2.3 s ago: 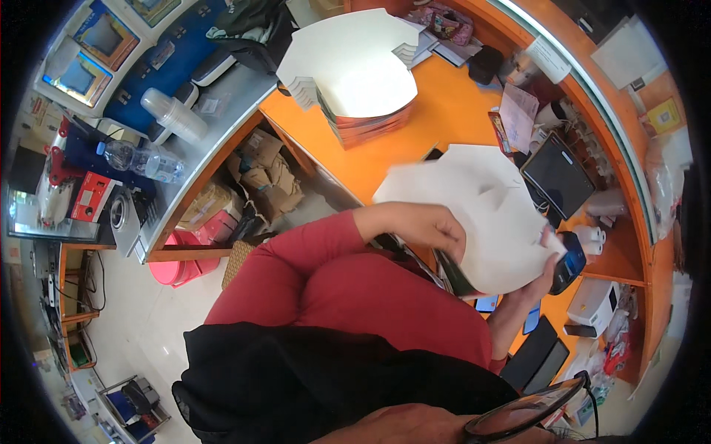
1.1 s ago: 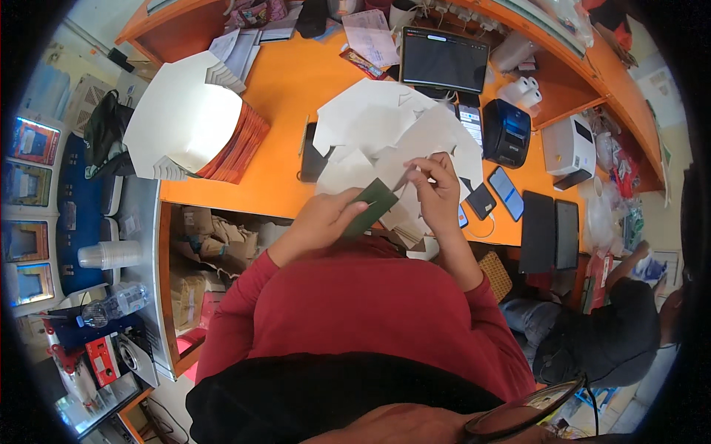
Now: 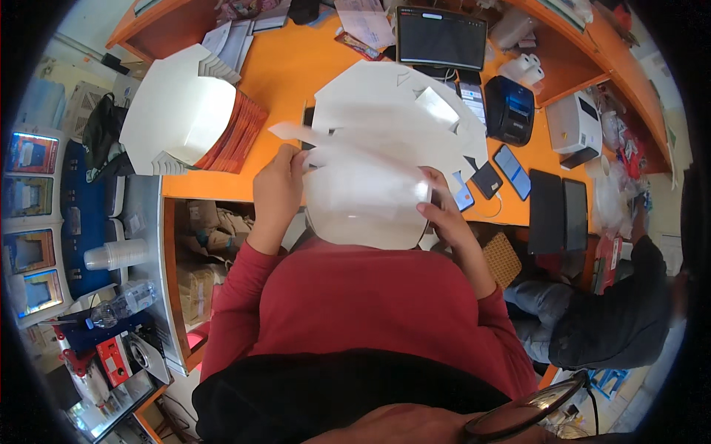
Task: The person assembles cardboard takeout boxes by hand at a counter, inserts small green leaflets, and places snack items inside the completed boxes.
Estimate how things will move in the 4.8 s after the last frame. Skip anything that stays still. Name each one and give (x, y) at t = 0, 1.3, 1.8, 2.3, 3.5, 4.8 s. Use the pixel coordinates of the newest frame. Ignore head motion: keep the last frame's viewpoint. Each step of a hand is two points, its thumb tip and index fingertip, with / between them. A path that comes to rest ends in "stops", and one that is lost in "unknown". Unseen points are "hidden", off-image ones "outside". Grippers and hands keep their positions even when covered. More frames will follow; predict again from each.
stack of nested red takeout boxes: (194, 117) (194, 117) (197, 129) (202, 125) (184, 113) (180, 118)
white cardboard takeout box with green flaps: (364, 189) (210, 92) (204, 99) (203, 106) (181, 106) (161, 109)
white cardboard takeout box with green flaps: (400, 105) (400, 105) (400, 105) (400, 105) (400, 105) (361, 157)
left hand: (302, 156)/(297, 156) (202, 165)/(197, 149) (207, 168)/(198, 165) (208, 178)/(199, 168) (207, 172)/(161, 160) (352, 183)/(352, 180)
right hand: (418, 203)/(423, 167) (183, 173)/(192, 154) (189, 152)/(194, 147) (170, 171)/(182, 149) (240, 125)/(247, 94) (415, 195)/(412, 183)

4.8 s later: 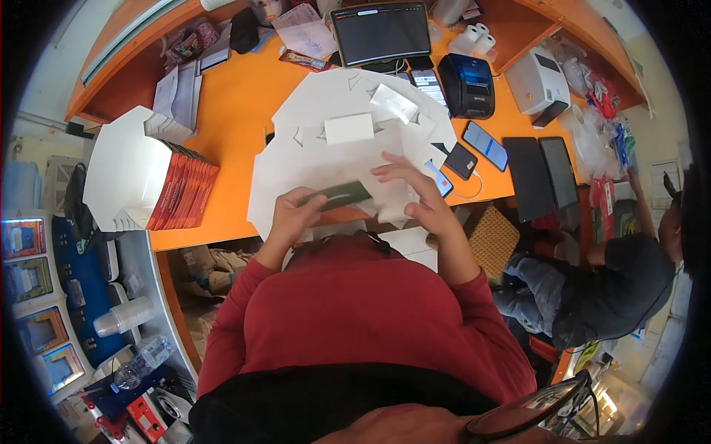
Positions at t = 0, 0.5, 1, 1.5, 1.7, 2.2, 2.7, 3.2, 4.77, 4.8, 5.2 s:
white cardboard takeout box with green flaps: (328, 172) (339, 171) (362, 156) (439, 100) (436, 99) (423, 97) (360, 123) (323, 113) (330, 138) (330, 136) (345, 202)
black smartphone: (270, 139) (270, 139) (270, 139) (270, 139) (270, 139) (273, 154) (251, 166) stops
left hand: (325, 200)/(325, 197) (342, 185)/(347, 188) (356, 222)/(357, 210) (297, 195)/(281, 174) (292, 195)/(274, 174) (300, 185)/(267, 164) (318, 167)/(320, 144) (364, 168)/(374, 172) (363, 194)/(362, 180) (366, 196)/(365, 181) (283, 170)/(277, 160)
right hand: (387, 199)/(382, 187) (374, 181)/(370, 174) (453, 125)/(442, 115) (507, 158)/(518, 137) (505, 160)/(518, 142) (504, 154)/(510, 134) (402, 210)/(409, 152) (370, 197)/(373, 166) (376, 173)/(387, 146) (377, 172)/(386, 150) (398, 216)/(389, 169)

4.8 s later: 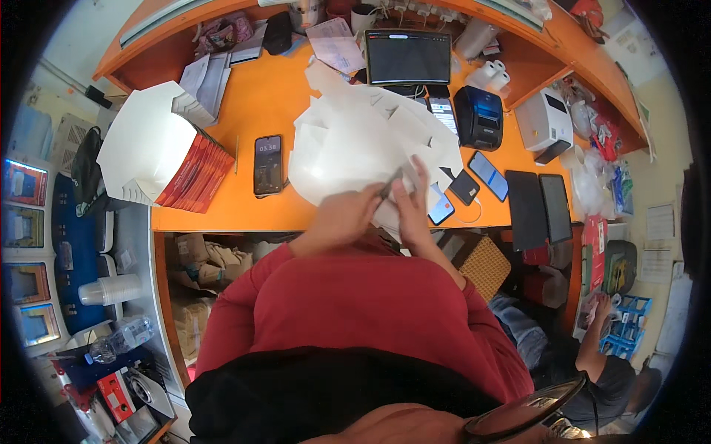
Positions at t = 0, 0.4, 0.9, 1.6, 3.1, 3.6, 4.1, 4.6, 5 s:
stack of nested red takeout boxes: (164, 152) (164, 152) (164, 152) (164, 152) (192, 151) (170, 153) stops
white cardboard takeout box with green flaps: (350, 144) (357, 206) (336, 225) (233, 142) (171, 142) (149, 148) stops
white cardboard takeout box with green flaps: (422, 133) (422, 133) (422, 133) (422, 133) (422, 133) (356, 148) (359, 169) (351, 205) (337, 203)
left hand: (376, 204)/(376, 191) (303, 168)/(298, 158) (298, 219)/(295, 225) (182, 182)/(202, 172) (174, 203)/(167, 199) (187, 217)/(170, 213) (312, 225)/(308, 208) (344, 193)/(346, 199) (355, 204)/(355, 209)
right hand: (389, 183)/(399, 165) (403, 226)/(400, 182) (376, 225)/(372, 203) (211, 205)/(209, 167) (147, 204)/(155, 194) (355, 196)/(362, 176) (378, 179)/(379, 180) (410, 201)/(413, 194) (373, 203)/(380, 188)

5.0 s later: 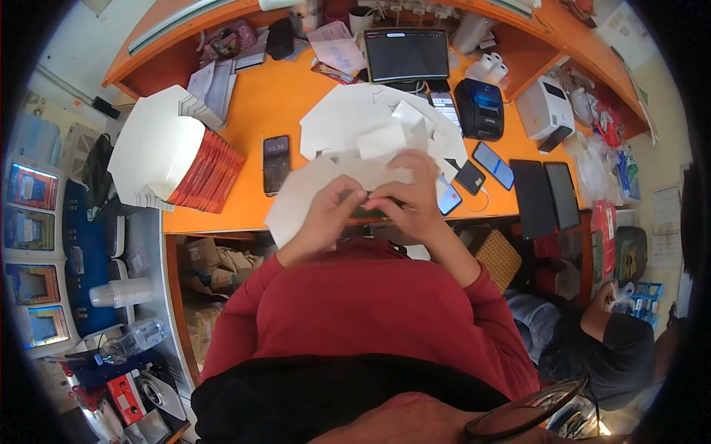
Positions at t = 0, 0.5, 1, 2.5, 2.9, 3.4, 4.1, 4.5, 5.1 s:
stack of nested red takeout boxes: (178, 155) (178, 155) (178, 155) (178, 155) (178, 155) (178, 155) (178, 155) (178, 155) (195, 144)
white cardboard takeout box with green flaps: (158, 147) (158, 147) (158, 147) (158, 147) (158, 147) (158, 147) (158, 147) (158, 147) (173, 141)
white cardboard takeout box with green flaps: (344, 183) (379, 143) (364, 147) (363, 166) (353, 195) (334, 226) (133, 129) (87, 182) (98, 154)
left hand: (363, 191)/(363, 197) (335, 166)/(348, 149) (374, 184)/(380, 169) (324, 163)/(324, 145) (308, 195)/(303, 200) (298, 222)/(298, 220) (144, 179)/(173, 153) (158, 195)/(91, 185) (174, 190)/(150, 170)
right hand: (380, 189)/(386, 174) (448, 184)/(429, 148) (387, 198)/(389, 172) (399, 193)/(404, 167) (405, 212)/(401, 190) (384, 206)/(379, 188) (173, 191)/(165, 167) (105, 215)/(112, 197) (94, 173)/(101, 154)

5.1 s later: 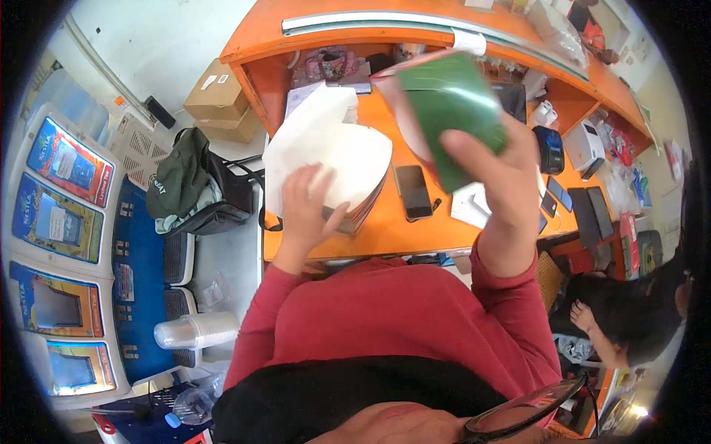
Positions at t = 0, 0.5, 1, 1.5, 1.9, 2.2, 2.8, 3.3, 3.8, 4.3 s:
white cardboard takeout box with green flaps: (444, 117) (329, 140) (328, 152) (321, 156) (322, 155) (337, 148) stops
white cardboard takeout box with green flaps: (472, 202) (472, 202) (472, 202) (472, 202) (472, 202) (510, 170) (540, 196) (591, 202) (627, 193) (634, 184)
left hand: (347, 203)/(330, 172) (340, 221)/(332, 213) (339, 225)/(336, 221) (336, 226)/(332, 226) (335, 227)/(328, 220) (387, 228)/(374, 205) (516, 229)/(515, 216) (513, 207)/(513, 213) (526, 226)/(524, 224) (537, 183)/(539, 179)
right hand: (438, 135)/(425, 118) (328, 202)/(332, 195) (317, 196)/(329, 199) (373, 125)/(370, 138) (417, 133)/(411, 132) (481, 216)/(479, 199) (515, 226)/(512, 224) (538, 204)/(540, 199) (583, 181)/(571, 169) (571, 224)/(566, 202)

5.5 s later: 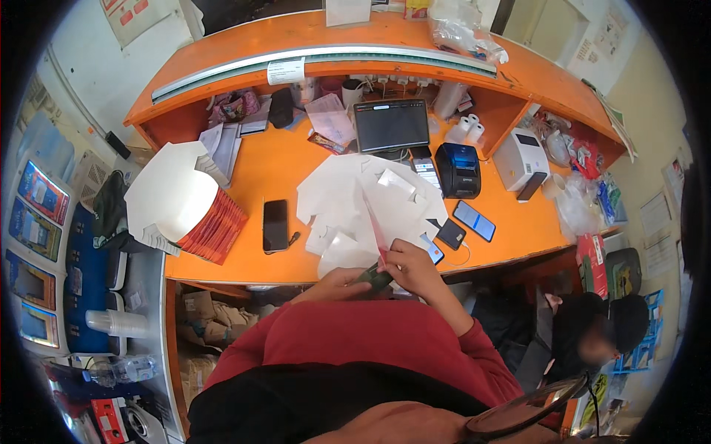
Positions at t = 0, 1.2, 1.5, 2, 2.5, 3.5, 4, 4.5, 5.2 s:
white cardboard takeout box with green flaps: (361, 244) (365, 263) (356, 227) (241, 176) (157, 172) (167, 192) (173, 189) stops
white cardboard takeout box with green flaps: (372, 200) (372, 200) (372, 200) (372, 200) (372, 200) (372, 200) (355, 214) (344, 238) (377, 234)
left hand: (368, 285)/(378, 276) (322, 256)/(320, 257) (305, 232)/(320, 234) (211, 239)/(216, 226) (187, 249)/(178, 239) (188, 256)/(174, 251) (259, 269)/(250, 260) (341, 251)/(339, 253) (351, 264)/(354, 266)
right hand: (383, 265)/(384, 263) (409, 274)/(407, 251) (422, 223)/(431, 207) (228, 217)/(237, 206) (156, 225)/(162, 219) (268, 212)/(271, 199) (364, 229)/(366, 230) (388, 249)/(383, 246) (450, 205)/(440, 193)

